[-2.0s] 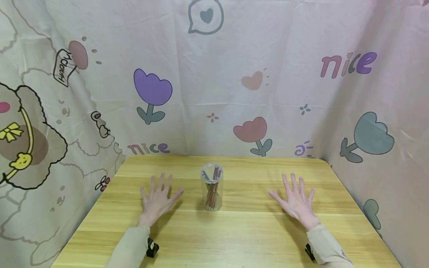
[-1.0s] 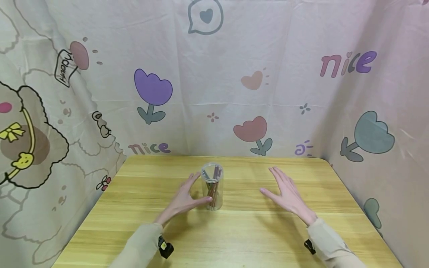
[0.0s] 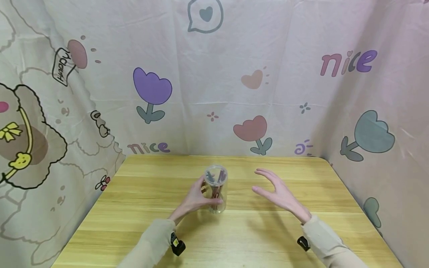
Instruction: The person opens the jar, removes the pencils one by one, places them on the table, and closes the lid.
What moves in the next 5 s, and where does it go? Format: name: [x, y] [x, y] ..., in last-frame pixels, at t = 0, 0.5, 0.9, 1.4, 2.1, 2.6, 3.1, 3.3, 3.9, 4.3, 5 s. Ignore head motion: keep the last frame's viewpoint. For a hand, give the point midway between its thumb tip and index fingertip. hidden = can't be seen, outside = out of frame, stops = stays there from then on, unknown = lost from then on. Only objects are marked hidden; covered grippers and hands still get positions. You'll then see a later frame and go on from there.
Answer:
clear plastic jar: [217, 193] [221, 196] [223, 198] [224, 200] stops
clear round jar lid: [216, 175] [221, 178] [223, 179] stops
left hand: [212, 188] [216, 192] [217, 193] [218, 197] stops
right hand: [249, 181] [237, 180] [227, 180] [219, 184] stops

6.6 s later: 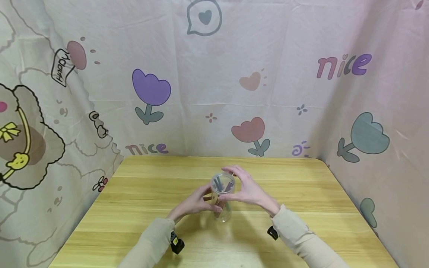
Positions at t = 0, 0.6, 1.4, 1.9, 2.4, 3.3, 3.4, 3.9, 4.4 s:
clear round jar lid: [223, 183] [223, 182] [244, 183] [250, 193] [249, 209] [245, 225] stops
right hand: [214, 185] [218, 184] [235, 182] [243, 195] [241, 210] [239, 229] [239, 230] [239, 230] [238, 200]

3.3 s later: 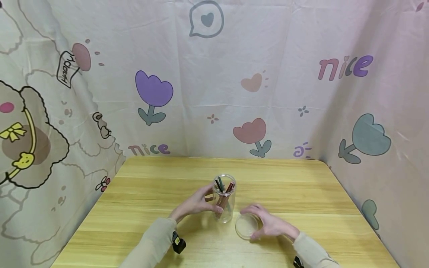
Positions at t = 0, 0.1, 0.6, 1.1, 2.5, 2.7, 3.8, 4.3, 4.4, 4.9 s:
red pencil: hidden hidden hidden hidden hidden hidden [226, 194] [232, 185] [233, 185] [238, 177]
right hand: [240, 230] [240, 231] [240, 231] [240, 201] [223, 184] [223, 185] [222, 180] [232, 168] [232, 167] [237, 160]

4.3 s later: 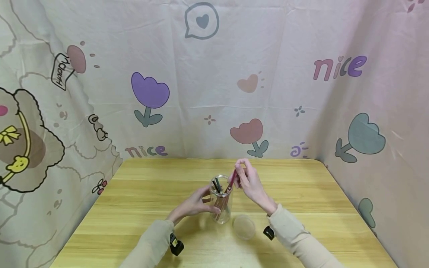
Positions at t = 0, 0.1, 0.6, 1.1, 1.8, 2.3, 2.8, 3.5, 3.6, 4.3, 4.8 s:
red pencil: [229, 186] [230, 185] [235, 178] [246, 168] [259, 160] [262, 176] [261, 190] [259, 201] stops
right hand: [229, 169] [229, 168] [234, 161] [249, 151] [263, 143] [258, 155] [254, 172] [252, 185] [252, 186] [251, 190] [251, 191]

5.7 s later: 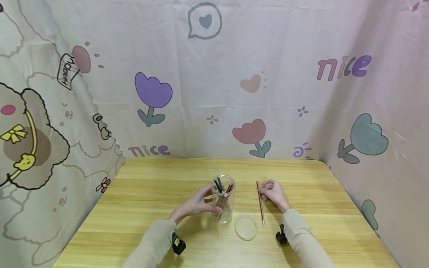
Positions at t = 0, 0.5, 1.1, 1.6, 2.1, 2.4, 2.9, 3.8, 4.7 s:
right hand: [255, 189] [254, 182] [245, 173] [235, 174] [229, 179] [227, 182] [226, 186] stops

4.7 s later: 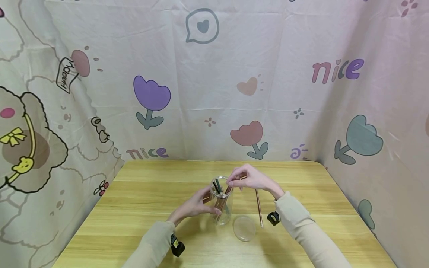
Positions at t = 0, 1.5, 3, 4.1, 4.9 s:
red pencil: [225, 197] [221, 196] [229, 188] [234, 176] [254, 165]
right hand: [222, 187] [213, 189] [221, 165] [233, 158] [258, 151]

